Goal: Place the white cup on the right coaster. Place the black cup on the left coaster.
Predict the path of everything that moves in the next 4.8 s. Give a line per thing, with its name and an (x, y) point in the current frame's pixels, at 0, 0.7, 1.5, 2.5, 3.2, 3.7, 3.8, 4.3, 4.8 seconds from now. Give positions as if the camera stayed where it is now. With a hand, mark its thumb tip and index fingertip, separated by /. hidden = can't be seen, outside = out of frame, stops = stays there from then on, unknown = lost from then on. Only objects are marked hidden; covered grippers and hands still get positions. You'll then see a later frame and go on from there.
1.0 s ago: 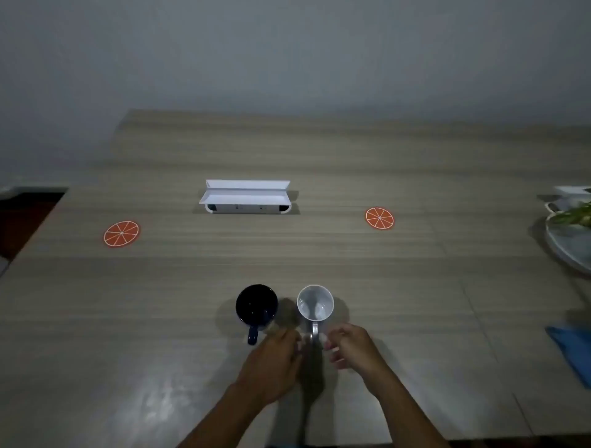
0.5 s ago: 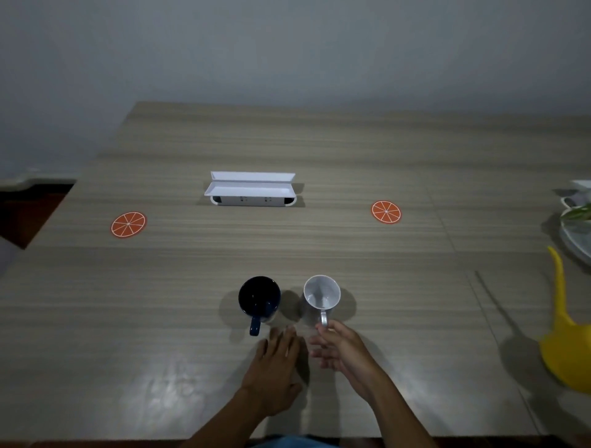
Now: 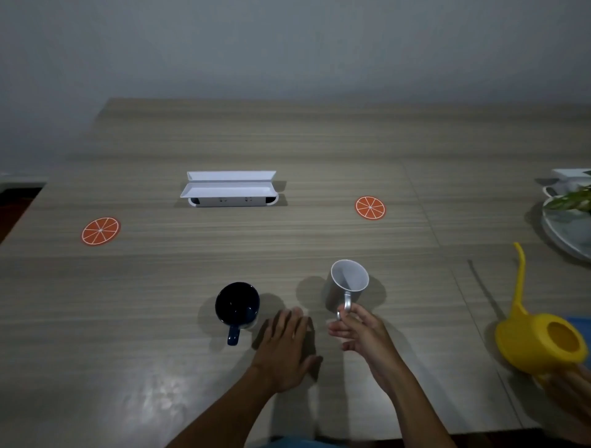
white cup: (346, 285) (375, 223) (382, 193) (380, 197) stops
left hand: (318, 354)/(305, 311) (335, 262)/(315, 241) (333, 262)/(314, 241) (333, 264)/(314, 242) (331, 268)/(313, 248) (305, 342)/(299, 313) (288, 356)/(290, 331) (228, 347)/(228, 341) (232, 335)/(238, 341)
right hand: (339, 312)/(335, 314) (369, 244)/(365, 240) (378, 207)/(376, 206) (375, 209)/(373, 208) (359, 288)/(361, 269) (329, 354)/(345, 328) (316, 359)/(327, 335) (280, 355)/(300, 326) (283, 355)/(298, 326)

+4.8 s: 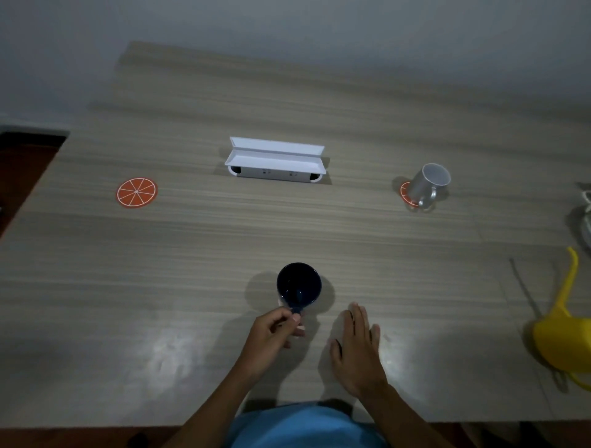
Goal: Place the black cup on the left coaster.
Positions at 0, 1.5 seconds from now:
black cup: (298, 286) (116, 172)
left hand: (294, 316)/(300, 323) (109, 193)/(110, 194)
right hand: (335, 338)/(347, 310) (168, 295)/(192, 262)

